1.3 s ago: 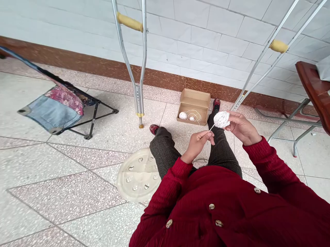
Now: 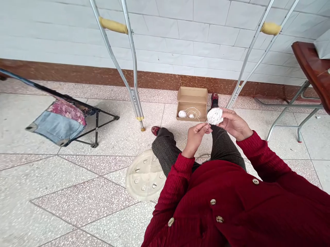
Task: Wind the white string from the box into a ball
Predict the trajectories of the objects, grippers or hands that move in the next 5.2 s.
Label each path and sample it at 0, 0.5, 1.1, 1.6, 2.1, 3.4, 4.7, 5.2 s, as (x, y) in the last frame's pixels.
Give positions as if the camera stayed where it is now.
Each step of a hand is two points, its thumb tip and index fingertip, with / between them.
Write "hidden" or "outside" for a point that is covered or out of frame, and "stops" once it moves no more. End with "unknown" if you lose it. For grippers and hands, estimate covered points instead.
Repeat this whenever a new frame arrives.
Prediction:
white string ball: (215, 116) (216, 114) (214, 114) (209, 130) (215, 122) (225, 120) (213, 142) (213, 116)
left hand: (210, 125)/(211, 126) (207, 133)/(208, 135) (206, 144)/(206, 149) (205, 138)/(205, 143) (213, 141)/(212, 149) (205, 145)/(206, 147) (195, 135)/(193, 144) (210, 146)/(209, 154)
right hand: (218, 115)/(215, 111) (219, 112)/(218, 109) (216, 112)/(214, 110) (207, 134)/(206, 128) (217, 125)/(216, 121) (228, 120)/(225, 115) (216, 146)/(210, 141) (212, 121)/(214, 115)

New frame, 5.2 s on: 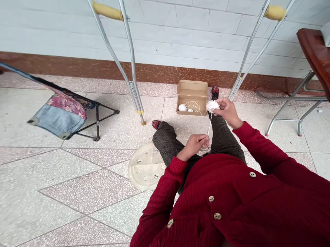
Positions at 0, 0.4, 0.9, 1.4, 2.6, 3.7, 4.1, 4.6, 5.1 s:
white string ball: (212, 106) (207, 134) (224, 110) (240, 101) (223, 69) (209, 66) (215, 80) (211, 116) (214, 94)
left hand: (209, 137)/(208, 145) (199, 130)/(199, 136) (195, 127)/(197, 127) (184, 120)/(186, 117) (207, 118)/(208, 124) (196, 90)/(199, 84) (212, 127)/(211, 136) (197, 113)/(198, 120) (201, 127)/(201, 135)
right hand: (211, 112)/(214, 105) (212, 138)/(204, 130) (226, 113)/(220, 104) (241, 104)/(235, 96) (226, 70)/(225, 65) (212, 71)/(210, 63) (212, 87)/(216, 77) (216, 121)/(208, 112) (214, 99)/(218, 91)

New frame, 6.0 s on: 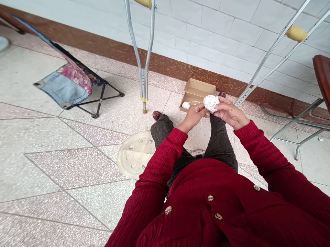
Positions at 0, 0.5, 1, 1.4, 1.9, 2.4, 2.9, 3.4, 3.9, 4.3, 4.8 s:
white string ball: (211, 103) (209, 103) (212, 103) (203, 136) (208, 131) (211, 111) (207, 129) (208, 113) (207, 138) (213, 120) (232, 107)
left hand: (211, 109)/(212, 104) (213, 112)/(213, 114) (210, 134)/(207, 140) (199, 122)/(198, 128) (202, 134)/(201, 141) (203, 136)/(203, 143) (201, 132)/(201, 137) (201, 131)/(200, 139) (199, 134)/(194, 142) (200, 134)/(199, 141) (193, 134)/(192, 135)
right hand: (212, 108)/(212, 100) (211, 107)/(210, 101) (211, 107)/(216, 101) (208, 141)/(205, 131) (208, 135)/(208, 128) (210, 117)/(214, 111) (211, 133)/(207, 127) (212, 116)/(209, 111) (210, 140)/(208, 133) (215, 125)/(210, 114) (231, 112)/(231, 105)

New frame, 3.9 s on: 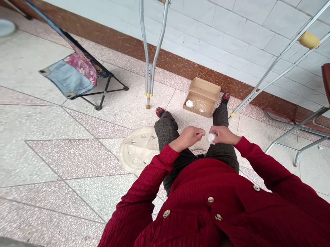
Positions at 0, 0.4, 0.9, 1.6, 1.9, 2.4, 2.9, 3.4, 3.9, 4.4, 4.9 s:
white string ball: (211, 138) (220, 120) (240, 108) (215, 123) (211, 134) (236, 123) (254, 121) (215, 128) (224, 115) (235, 107) (216, 118)
left hand: (205, 134)/(199, 141) (206, 133)/(204, 140) (198, 133)/(197, 134) (200, 123)/(203, 116) (209, 140)/(207, 145) (196, 140)/(194, 149) (188, 136)/(187, 143) (207, 132)/(210, 121) (203, 141)/(200, 150) (193, 137)/(194, 142) (212, 132)/(213, 138)
right hand: (215, 140)/(212, 133) (222, 126)/(218, 114) (239, 114)/(239, 107) (219, 128)/(217, 120) (214, 138)/(210, 130) (239, 128)/(238, 120) (256, 129)/(257, 114) (218, 135)/(214, 121) (223, 120)/(222, 113) (237, 110)/(233, 101) (218, 122)/(215, 111)

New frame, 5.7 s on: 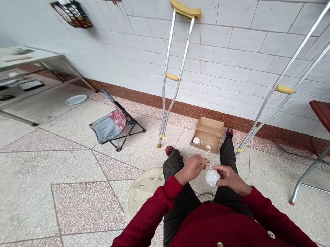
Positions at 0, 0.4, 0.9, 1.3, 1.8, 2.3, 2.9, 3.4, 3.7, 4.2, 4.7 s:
white string ball: (212, 178) (223, 151) (223, 169) (219, 167) (225, 165) (224, 153) (222, 176) (220, 162) (217, 173) (224, 158) (226, 153)
left hand: (208, 164)/(206, 171) (220, 184)/(216, 193) (216, 171)/(215, 181) (213, 176)/(210, 185) (213, 167)/(213, 177) (212, 175)/(210, 185) (214, 169)/(213, 177) (218, 178)/(214, 187) (212, 164)/(209, 171) (216, 179)/(212, 187) (212, 181)/(209, 189)
right hand: (216, 185)/(211, 171) (222, 159)/(224, 151) (224, 174)/(222, 162) (219, 173)/(218, 165) (228, 170)/(222, 161) (224, 159)/(224, 150) (225, 184)/(220, 168) (221, 168)/(220, 158) (219, 181)/(215, 165) (222, 164)/(222, 154) (224, 159)/(225, 149)

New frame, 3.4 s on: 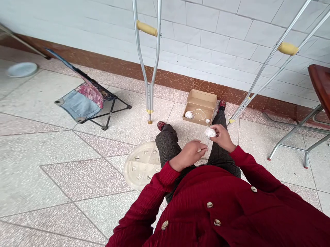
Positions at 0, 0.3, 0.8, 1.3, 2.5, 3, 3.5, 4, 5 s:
white string ball: (210, 133) (206, 143) (214, 129) (216, 125) (206, 134) (207, 148) (220, 130) (208, 152) (207, 151)
left hand: (208, 148)/(203, 155) (202, 135)/(199, 142) (205, 148)/(202, 156) (202, 150)/(199, 158) (201, 143)/(199, 151) (206, 144)/(205, 148) (210, 148)/(206, 157) (204, 142)/(201, 149) (201, 143)/(199, 151)
right hand: (211, 139)/(210, 130) (209, 150)/(205, 137) (212, 135)/(213, 126) (214, 130)/(216, 121) (207, 137)/(206, 128) (208, 152)/(205, 142) (221, 133)/(220, 125) (211, 159)/(207, 148) (209, 157)/(204, 146)

